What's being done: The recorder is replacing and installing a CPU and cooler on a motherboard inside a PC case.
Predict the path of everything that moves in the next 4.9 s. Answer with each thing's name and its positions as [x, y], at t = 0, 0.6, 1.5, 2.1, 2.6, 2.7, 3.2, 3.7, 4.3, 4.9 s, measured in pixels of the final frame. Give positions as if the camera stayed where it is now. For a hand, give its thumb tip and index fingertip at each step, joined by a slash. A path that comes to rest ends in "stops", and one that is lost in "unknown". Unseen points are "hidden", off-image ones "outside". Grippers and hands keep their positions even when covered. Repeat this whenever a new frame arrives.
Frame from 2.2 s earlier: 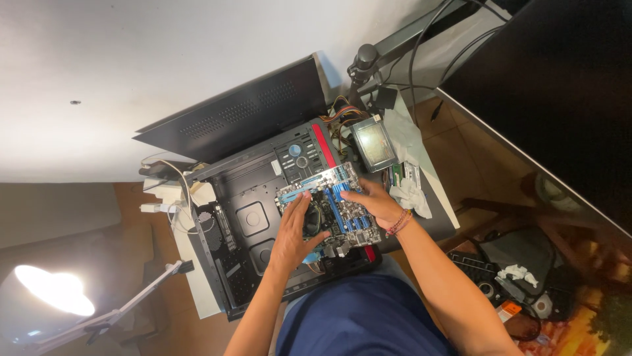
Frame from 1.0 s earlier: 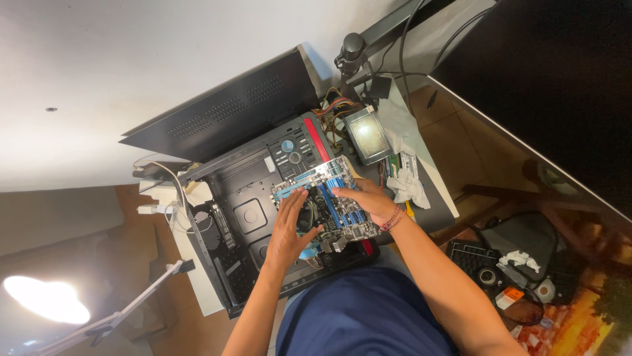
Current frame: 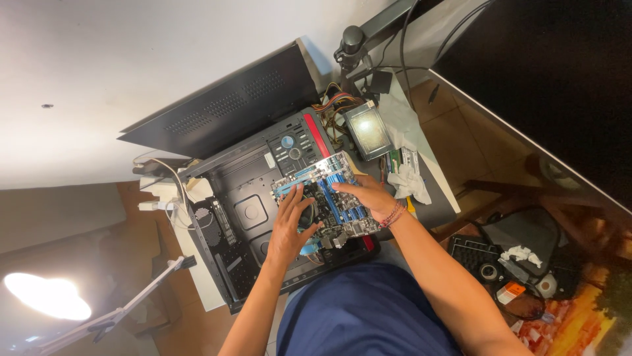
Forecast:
left hand: [320, 224]/[312, 200] [320, 225]/[310, 195] [326, 231]/[318, 212] [321, 224]/[317, 218] stops
right hand: [335, 187]/[330, 186] [343, 184]/[331, 192] [346, 192]/[333, 197] stops

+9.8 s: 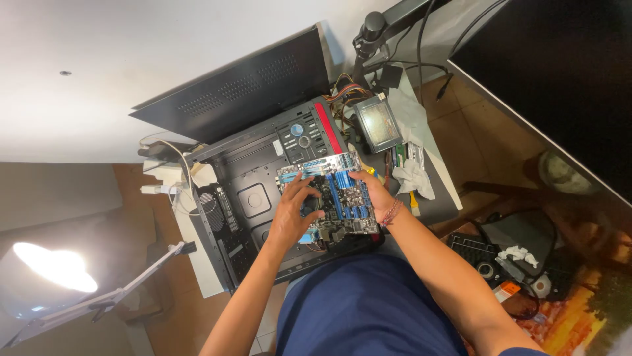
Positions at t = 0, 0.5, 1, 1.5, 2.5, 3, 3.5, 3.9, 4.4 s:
left hand: [324, 215]/[317, 196] [321, 214]/[314, 212] [319, 216]/[320, 209] [315, 219]/[320, 207] [318, 217]/[316, 202] [313, 214]/[299, 176] stops

